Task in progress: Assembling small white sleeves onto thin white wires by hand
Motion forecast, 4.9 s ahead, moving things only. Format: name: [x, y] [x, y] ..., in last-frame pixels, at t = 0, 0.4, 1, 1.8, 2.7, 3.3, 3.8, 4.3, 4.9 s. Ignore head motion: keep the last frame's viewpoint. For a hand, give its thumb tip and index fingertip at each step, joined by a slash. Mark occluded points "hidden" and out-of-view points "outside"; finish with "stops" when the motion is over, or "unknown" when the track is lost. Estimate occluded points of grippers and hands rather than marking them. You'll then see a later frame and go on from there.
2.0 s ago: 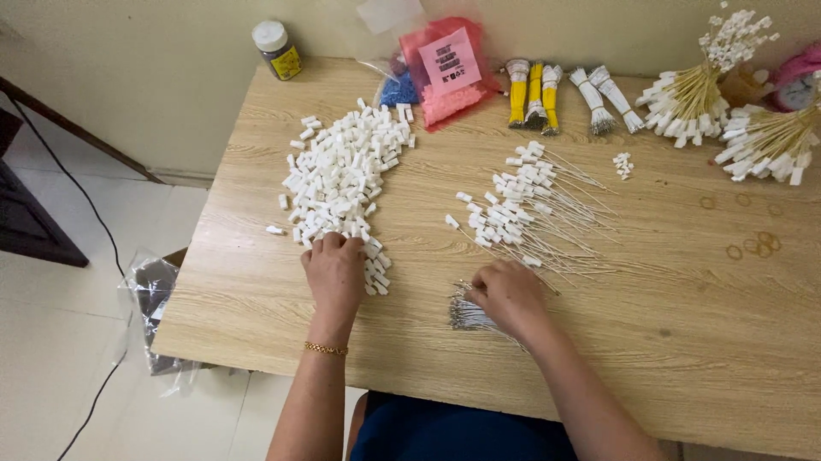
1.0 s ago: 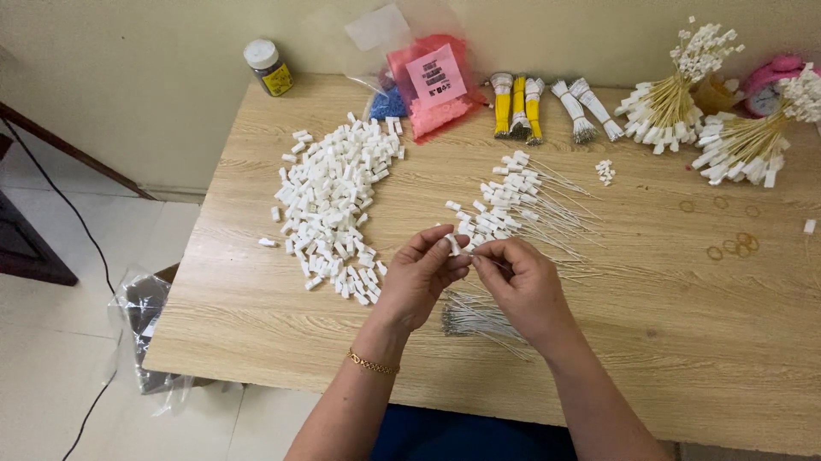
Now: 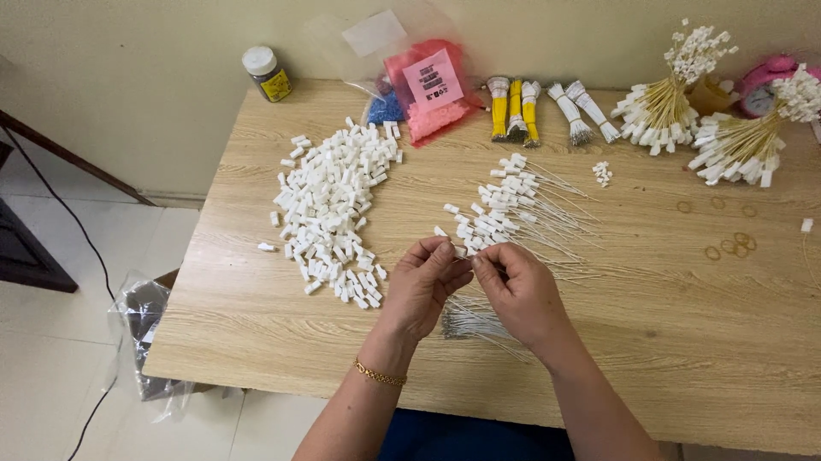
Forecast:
left hand: [446, 246]/[446, 242] [449, 247]/[446, 244] [453, 246]/[450, 243] [430, 255]/[418, 238] [391, 273]/[391, 272] [400, 276]/[396, 277] [437, 253]/[444, 242] stops
right hand: [476, 260]/[477, 268] [479, 261]/[479, 268] [479, 255]/[479, 265] [488, 228]/[489, 228] [472, 255]/[473, 255] [472, 256]/[469, 253] [472, 262]/[470, 263] [471, 272]/[471, 274] [474, 262]/[475, 265]

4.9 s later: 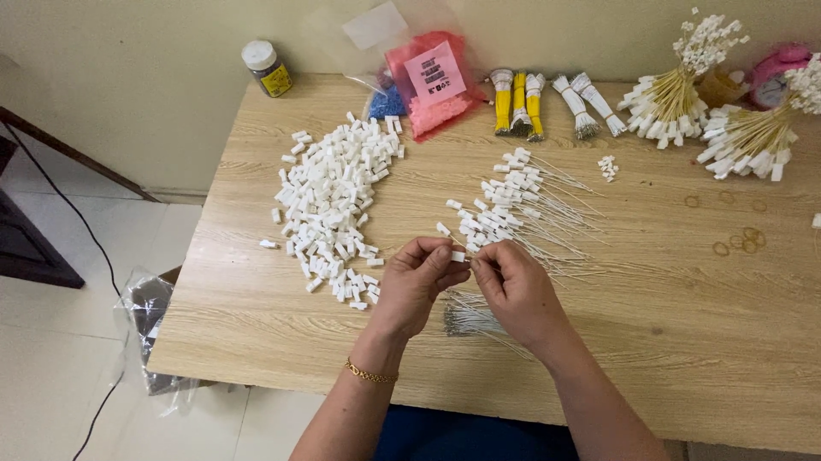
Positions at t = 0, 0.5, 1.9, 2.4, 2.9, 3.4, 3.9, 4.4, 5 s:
small white sleeve: [458, 256] [462, 258] [521, 263] hidden hidden hidden hidden hidden hidden
thin white wire: [472, 260] [473, 260] [542, 271] hidden hidden hidden hidden hidden hidden
left hand: [446, 250]/[448, 244] [449, 249]/[450, 247] [389, 266]/[390, 252] [405, 253]/[410, 245] [460, 262]/[457, 253] [464, 260]/[461, 263] [462, 259]/[460, 258] [454, 263]/[457, 252] [456, 255]/[459, 254]
right hand: [477, 260]/[479, 263] [472, 261]/[474, 265] [468, 304]/[474, 305] [480, 263]/[471, 256] [474, 262]/[465, 258] [472, 261]/[468, 249] [471, 269]/[471, 266] [476, 261]/[475, 261] [471, 269]/[475, 267]

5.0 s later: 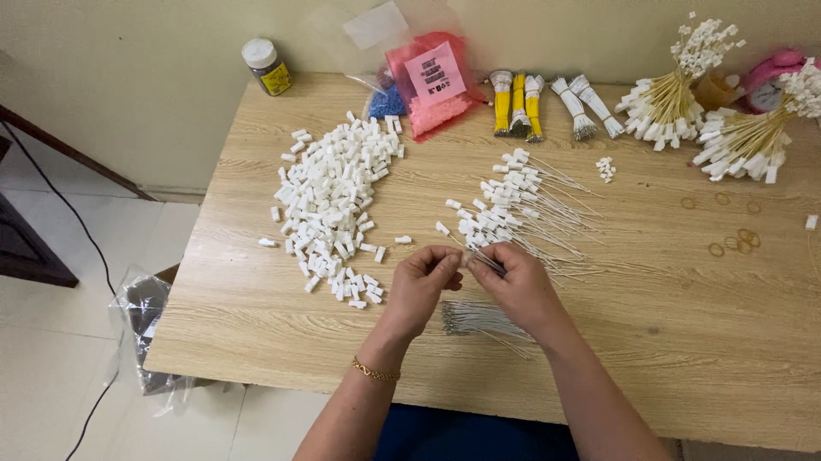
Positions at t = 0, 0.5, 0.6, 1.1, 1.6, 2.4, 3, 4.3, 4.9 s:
small bunch of thin white wires: [486, 261] [487, 261] [487, 262] [479, 257] [488, 250] [486, 244] [499, 250] [481, 259] [479, 256]
small white sleeve: [403, 239] [403, 239] [403, 239] [403, 239] [419, 238] [446, 237] [464, 246] [453, 250] [453, 249]
left hand: [456, 255]/[459, 253] [437, 242]/[446, 249] [440, 243]/[448, 249] [442, 245]/[445, 255] [443, 242]/[436, 240] [449, 248]/[443, 223] [461, 246]/[465, 238] [442, 235]/[443, 246] [442, 235]/[444, 241]
right hand: [471, 269]/[475, 266] [474, 268]/[476, 266] [473, 266]/[477, 264] [469, 265]/[470, 263] [483, 260]/[485, 262] [480, 248]/[476, 251] [479, 251]/[478, 244] [468, 258]/[471, 259] [469, 258]/[471, 259]

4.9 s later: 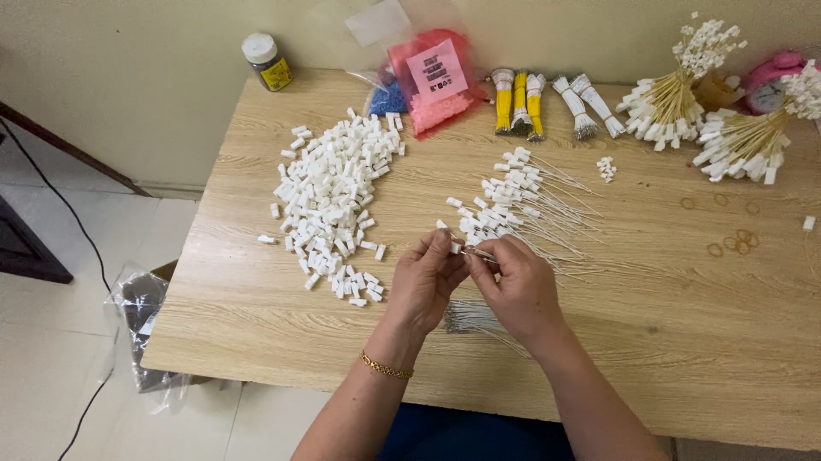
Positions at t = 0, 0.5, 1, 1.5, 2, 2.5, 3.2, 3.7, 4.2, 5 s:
small bunch of thin white wires: [482, 255] [478, 255] [475, 254] [501, 231] [485, 241] [475, 253] [479, 252] [476, 252] [500, 252] [482, 259]
small white sleeve: hidden hidden hidden hidden hidden [464, 250] [466, 249] [463, 248] [450, 239] [460, 249]
left hand: [445, 233]/[447, 240] [448, 237]/[449, 245] [450, 239]/[449, 248] [388, 252]/[380, 250] [396, 261]/[400, 253] [465, 248]/[466, 243] [464, 246]/[465, 246] [461, 241]/[463, 245] [444, 240]/[453, 228] [456, 241]/[450, 236]
right hand: [472, 256]/[475, 257] [468, 256]/[471, 257] [471, 257]/[474, 258] [500, 233]/[496, 232] [487, 246]/[476, 243] [478, 258]/[467, 260] [478, 257]/[469, 268] [476, 253]/[467, 265] [480, 257]/[480, 249] [474, 260]/[473, 255]

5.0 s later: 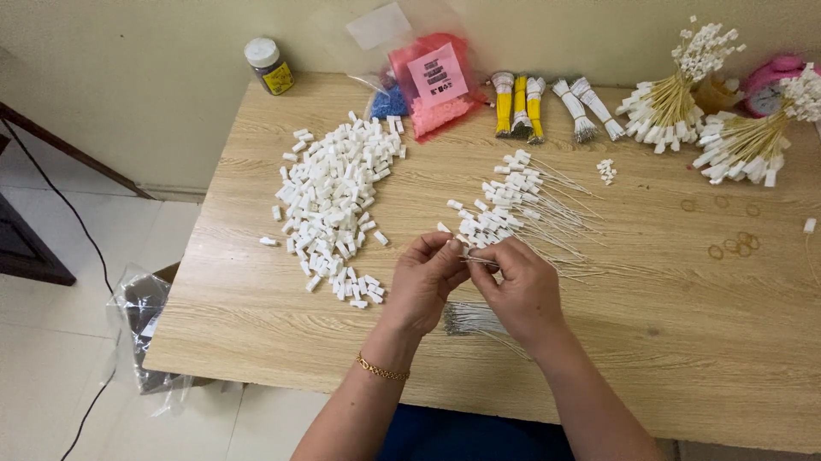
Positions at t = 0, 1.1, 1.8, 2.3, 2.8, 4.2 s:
small bunch of thin white wires: [481, 260] [488, 242] [477, 247] [472, 251] [475, 248] [495, 254]
small white sleeve: [381, 238] hidden hidden [458, 251] [462, 246] [454, 244]
left hand: [455, 242]/[449, 237] [431, 244]/[410, 231] [435, 252]/[438, 242] [456, 248]/[458, 244] [458, 245]/[462, 241] [453, 249]/[451, 234]
right hand: [474, 261]/[473, 257] [485, 245]/[485, 245] [481, 248]/[475, 246] [480, 255]/[472, 256] [480, 256]/[474, 256] [482, 257]/[486, 260]

